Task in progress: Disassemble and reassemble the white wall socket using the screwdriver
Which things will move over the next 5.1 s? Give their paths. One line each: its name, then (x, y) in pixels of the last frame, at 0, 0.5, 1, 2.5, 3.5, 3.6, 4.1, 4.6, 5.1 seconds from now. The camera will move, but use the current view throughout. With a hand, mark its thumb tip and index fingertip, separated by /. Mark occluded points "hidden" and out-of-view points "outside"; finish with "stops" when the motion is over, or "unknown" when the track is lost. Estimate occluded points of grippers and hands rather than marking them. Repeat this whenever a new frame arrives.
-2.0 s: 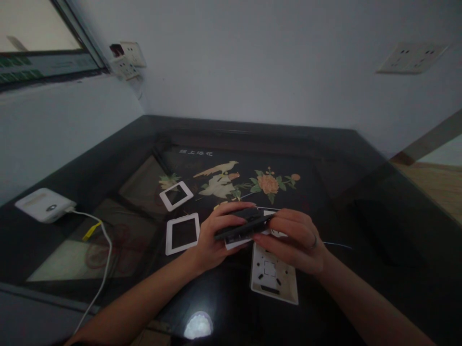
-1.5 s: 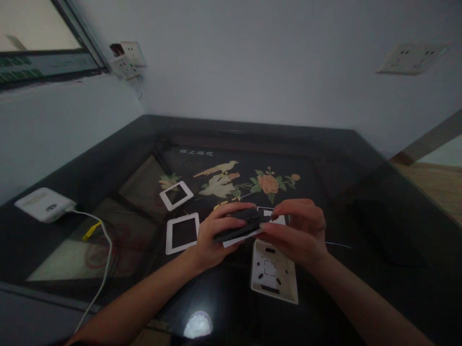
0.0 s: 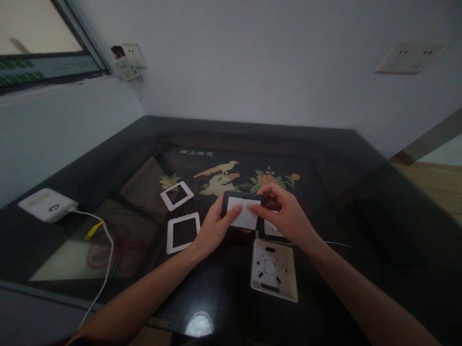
black switch panel with white face: (243, 211) (246, 216) (215, 195) (212, 185) (202, 187) stops
empty white socket back box: (274, 269) (274, 269) (274, 269) (274, 269) (275, 273) (274, 273) (226, 268) (211, 238) (217, 230)
left hand: (241, 206)/(242, 196) (242, 213)/(245, 191) (206, 187)/(209, 181) (209, 193)/(219, 186) (181, 202)/(186, 197) (184, 205)/(189, 201) (181, 211)/(187, 204) (189, 212)/(194, 203) (193, 218)/(199, 207)
right hand: (250, 207)/(257, 201) (251, 208)/(256, 203) (262, 209)/(257, 207) (306, 231)/(297, 231) (294, 296)/(289, 267) (289, 305)/(284, 269) (240, 298)/(239, 268) (223, 254)/(222, 233) (225, 244)/(227, 226)

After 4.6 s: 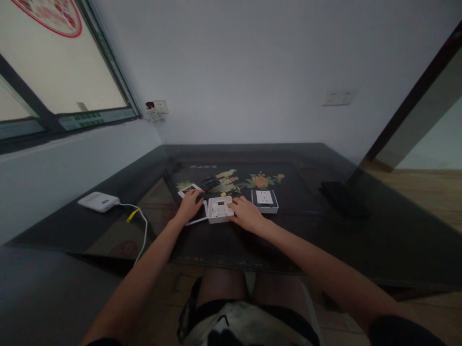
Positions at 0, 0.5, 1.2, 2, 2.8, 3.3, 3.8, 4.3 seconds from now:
empty white socket back box: (220, 210) (224, 204) (184, 183) (194, 188) (187, 191) (187, 194) stops
white square cover frame: (197, 212) (197, 212) (197, 212) (208, 208) stops
yellow and black screwdriver: (229, 192) (229, 192) (229, 192) (229, 192) (228, 193) (226, 192) (249, 180) (290, 179)
left hand: (202, 198)/(205, 194) (207, 196)/(210, 191) (190, 191)/(179, 175) (197, 194)/(187, 182) (193, 197)/(182, 188) (192, 195)/(181, 188) (192, 201)/(185, 194) (204, 194)/(201, 185)
right hand: (229, 218)/(228, 206) (231, 212)/(230, 202) (223, 199)/(222, 197) (206, 217)/(206, 207) (230, 192)/(224, 190) (228, 190)/(224, 191) (245, 179)/(241, 174) (285, 181)/(296, 173)

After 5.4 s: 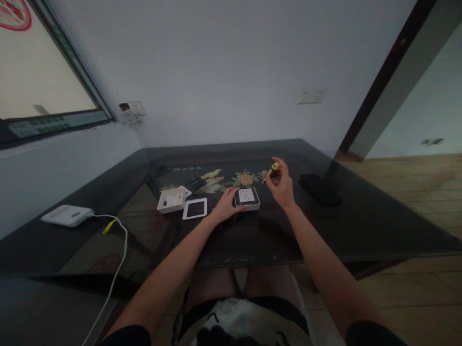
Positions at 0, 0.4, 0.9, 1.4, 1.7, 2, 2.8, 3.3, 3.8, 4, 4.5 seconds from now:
yellow and black screwdriver: (271, 172) (255, 169) (257, 169) (255, 168) (254, 168) (256, 170) (255, 170) stops
right hand: (267, 177)/(272, 158) (252, 175)/(245, 157) (255, 174)/(250, 158) (247, 165)/(247, 163) (250, 163)/(245, 161) (251, 159)/(250, 156) (249, 160)/(248, 159) (250, 161)/(248, 159) (246, 163)/(246, 159) stops

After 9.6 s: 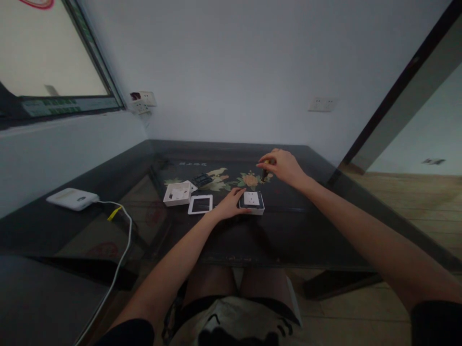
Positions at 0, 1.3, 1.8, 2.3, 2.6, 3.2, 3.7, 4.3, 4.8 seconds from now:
yellow and black screwdriver: (265, 172) (264, 172) (265, 170) (265, 171) (264, 172) (270, 176) (254, 192) (228, 170) (231, 172)
left hand: (251, 212)/(248, 189) (250, 212)/(247, 189) (251, 212)/(247, 189) (251, 212)/(247, 189) (251, 212)/(248, 189) (249, 188)/(250, 181) (255, 186)/(250, 179) (229, 162)/(223, 156) (230, 165)/(225, 159)
right hand: (259, 165)/(259, 163) (262, 169)/(256, 164) (263, 168)/(256, 161) (263, 168)/(258, 159) (258, 170)/(258, 162) (267, 174)/(269, 162) (258, 187)/(259, 187) (249, 215)/(248, 193) (249, 214)/(248, 193)

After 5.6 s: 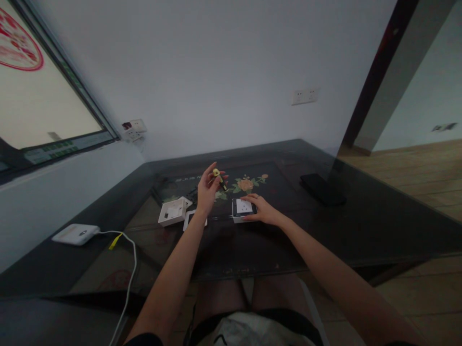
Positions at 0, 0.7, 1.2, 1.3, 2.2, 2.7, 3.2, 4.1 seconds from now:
yellow and black screwdriver: (221, 181) (230, 181) (227, 184) (226, 185) (229, 180) (233, 181) stops
left hand: (221, 177)/(216, 165) (232, 176)/(236, 171) (234, 175)/(233, 177) (231, 177)/(235, 176) (232, 181)/(236, 177) (240, 179)/(238, 179) (243, 179)/(241, 178) (233, 178)/(239, 176)

